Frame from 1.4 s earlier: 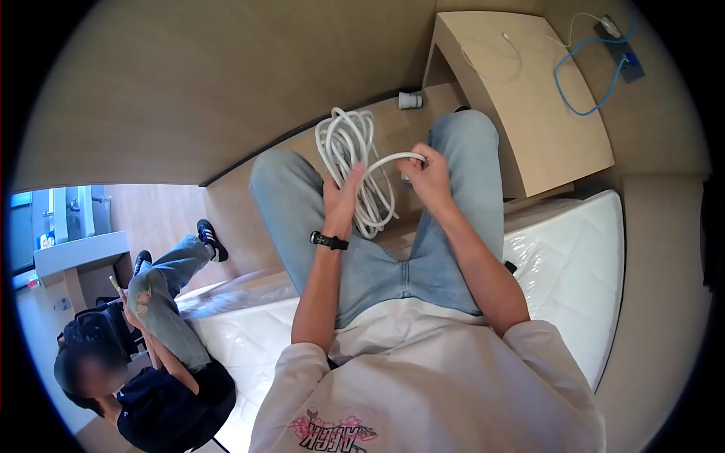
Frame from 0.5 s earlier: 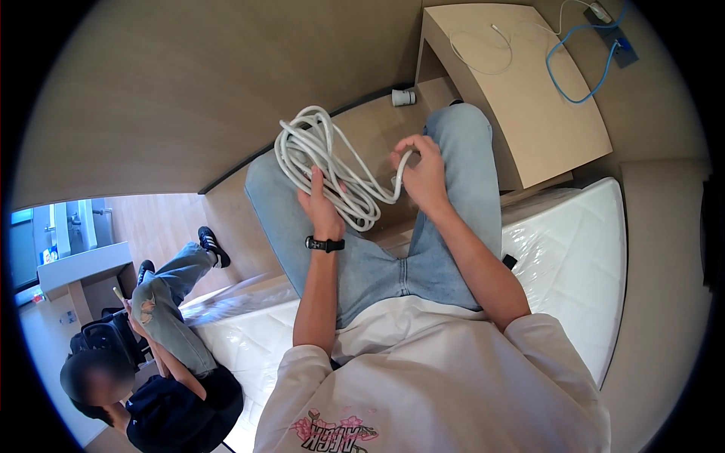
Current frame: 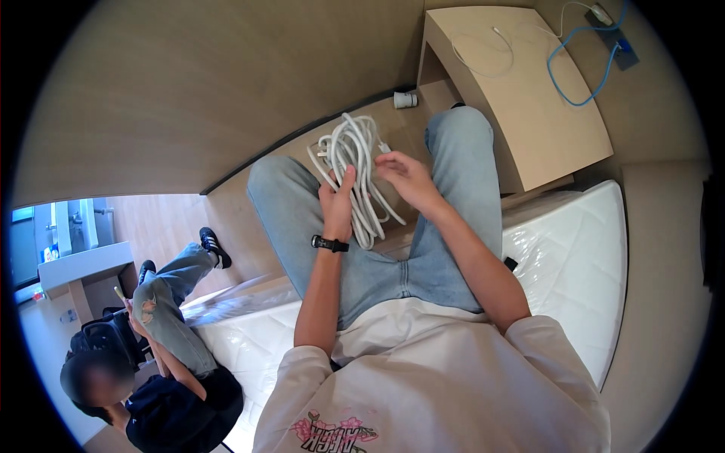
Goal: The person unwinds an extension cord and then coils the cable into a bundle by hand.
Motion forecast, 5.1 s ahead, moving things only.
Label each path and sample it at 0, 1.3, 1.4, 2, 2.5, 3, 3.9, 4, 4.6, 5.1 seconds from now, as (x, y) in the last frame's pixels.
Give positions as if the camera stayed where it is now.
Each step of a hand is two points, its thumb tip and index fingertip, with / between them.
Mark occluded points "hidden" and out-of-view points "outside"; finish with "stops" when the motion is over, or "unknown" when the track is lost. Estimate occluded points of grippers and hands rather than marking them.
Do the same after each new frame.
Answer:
white extension cord: (356, 176) (362, 178) (344, 176) (382, 153) (384, 167) (364, 172) (408, 160) (415, 162) (405, 162) (403, 166)
left hand: (349, 167)/(354, 166) (353, 167)/(362, 171) (356, 168)/(364, 168) (366, 177)/(357, 161) (381, 183)/(382, 188) (374, 184)/(374, 188) (399, 200)/(365, 157) (407, 215)/(384, 162) (394, 210)/(381, 172) (387, 204)/(385, 185)
right hand: (380, 169)/(376, 159) (386, 170)/(387, 143) (374, 181)/(369, 160) (381, 165)/(376, 168) (390, 154)/(386, 154) (366, 209)/(356, 161) (387, 148)/(386, 175) (394, 145)/(396, 172) (379, 160)/(382, 162) (382, 155)/(386, 168)

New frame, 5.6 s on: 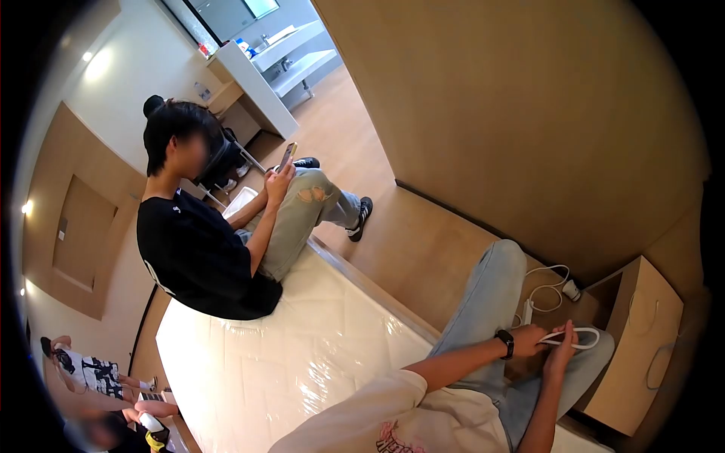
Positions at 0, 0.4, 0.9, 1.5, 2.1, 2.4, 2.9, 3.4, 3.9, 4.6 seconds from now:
white extension cord: (564, 337) (561, 340) (564, 306) (545, 270) (557, 329) (552, 343) (555, 337) (555, 327) (550, 328) (566, 332)
left hand: (540, 345)/(545, 338) (543, 346)/(540, 343) (551, 328)/(545, 334) (568, 275)/(563, 290) (557, 331)/(550, 329) (561, 339)/(556, 352) (544, 357)/(545, 350) (555, 340)/(542, 346) (539, 342)/(535, 337) (552, 341)/(553, 330)
right hand: (572, 321)/(564, 328) (603, 323)/(594, 339) (573, 308)/(569, 304) (523, 332)/(525, 329) (571, 323)/(570, 331) (573, 326)/(575, 324) (571, 323)/(577, 317) (576, 314)/(585, 304) (556, 316)/(569, 313) (579, 318)/(584, 316)

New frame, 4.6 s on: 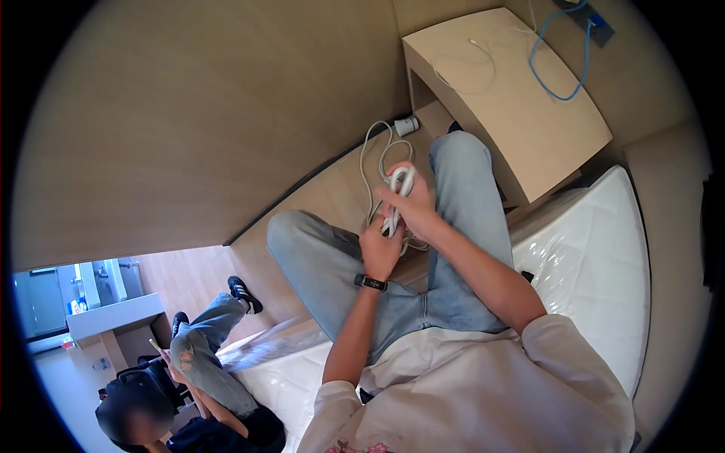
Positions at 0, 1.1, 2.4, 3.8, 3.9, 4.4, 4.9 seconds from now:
white extension cord: (395, 206) (371, 216) (375, 212) (375, 213) (375, 213) (330, 237) (334, 230)
left hand: (400, 222)/(390, 215) (378, 214)/(378, 222) (384, 234)/(378, 214) (384, 219)/(362, 208) (385, 222)/(367, 210) (339, 223)/(343, 238) (339, 218)/(345, 219)
right hand: (380, 191)/(387, 178) (375, 215)/(377, 209) (360, 233)/(359, 196) (359, 227)/(369, 198) (360, 228)/(369, 197) (365, 264)/(355, 238) (373, 260)/(371, 248)

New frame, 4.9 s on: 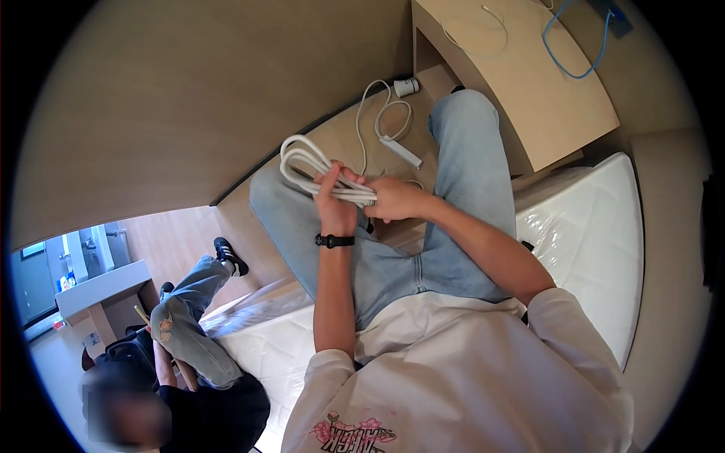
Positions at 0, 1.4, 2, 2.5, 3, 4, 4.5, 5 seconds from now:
white extension cord: (326, 181) (320, 176) (319, 174) (318, 174) (319, 173) (320, 174) (347, 178) (398, 167)
left hand: (333, 167)/(340, 169) (332, 165)/(309, 161) (335, 164)/(308, 159) (330, 162)/(306, 159) (326, 164)/(310, 160) (329, 164)/(312, 160) (361, 171)/(357, 168) (406, 195)/(400, 179)
right hand: (368, 215)/(365, 203) (366, 181)/(368, 158) (366, 181)/(371, 161) (367, 171)/(367, 152) (364, 178)/(366, 155) (370, 181)/(373, 167) (361, 175)/(361, 149) (369, 158)/(380, 158)

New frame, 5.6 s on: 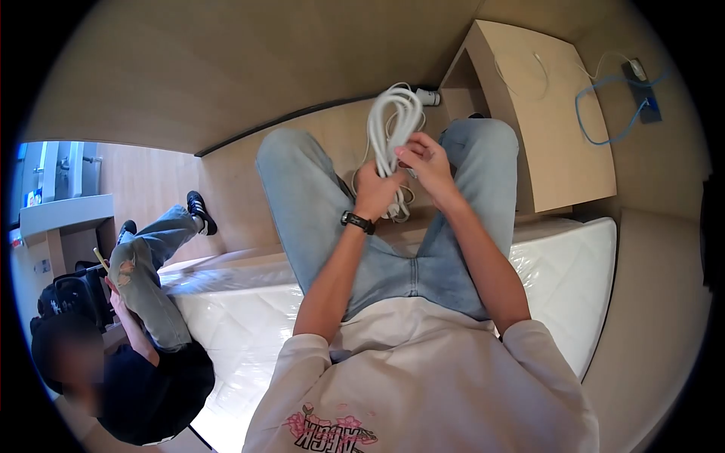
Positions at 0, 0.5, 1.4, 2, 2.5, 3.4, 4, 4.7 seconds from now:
white extension cord: (391, 147) (342, 160) (395, 172) (414, 187) (398, 189) (395, 173) (409, 176) (411, 177)
left hand: (402, 180)/(401, 172) (357, 151)/(354, 159) (402, 157)/(398, 159) (429, 197)/(426, 193) (405, 193)/(410, 190) (398, 184)/(401, 172) (416, 207)/(416, 196) (415, 204)/(415, 197)
right hand: (397, 150)/(398, 142) (383, 219)/(378, 188) (410, 156)/(408, 150) (418, 161)/(417, 156) (404, 174)/(406, 156) (420, 157)/(418, 132) (427, 139)/(429, 132) (436, 129)/(425, 141)

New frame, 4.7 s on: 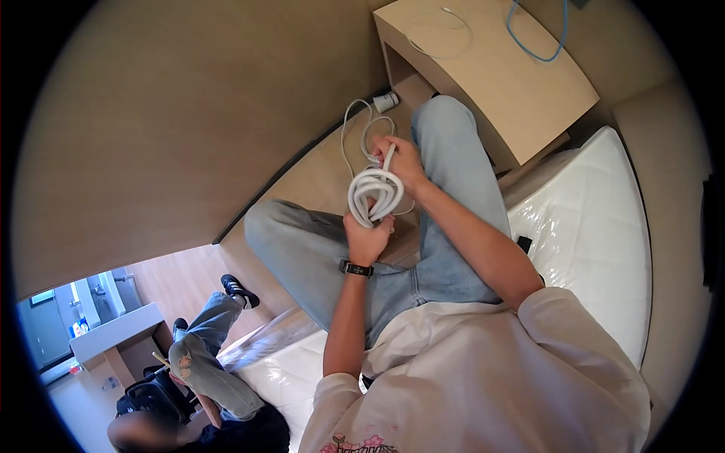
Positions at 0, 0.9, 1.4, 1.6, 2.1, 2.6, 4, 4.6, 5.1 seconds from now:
white extension cord: (375, 195) (346, 201) (365, 205) (381, 195) (379, 193) (363, 186) (310, 215) (362, 192) (371, 199)
left hand: (388, 219)/(385, 212) (370, 212)/(365, 200) (387, 229)/(385, 205) (391, 221)/(387, 200) (385, 197)/(365, 182) (390, 203)/(383, 188) (313, 198)/(322, 205) (382, 204)/(380, 197) (390, 209)/(390, 208)
right hand: (377, 139)/(375, 155) (355, 195)/(344, 156) (362, 161)/(359, 138) (361, 155)/(362, 132) (361, 156)/(350, 160) (349, 184)/(342, 159) (364, 247)/(361, 225) (352, 197)/(347, 138) (365, 176)/(361, 159)

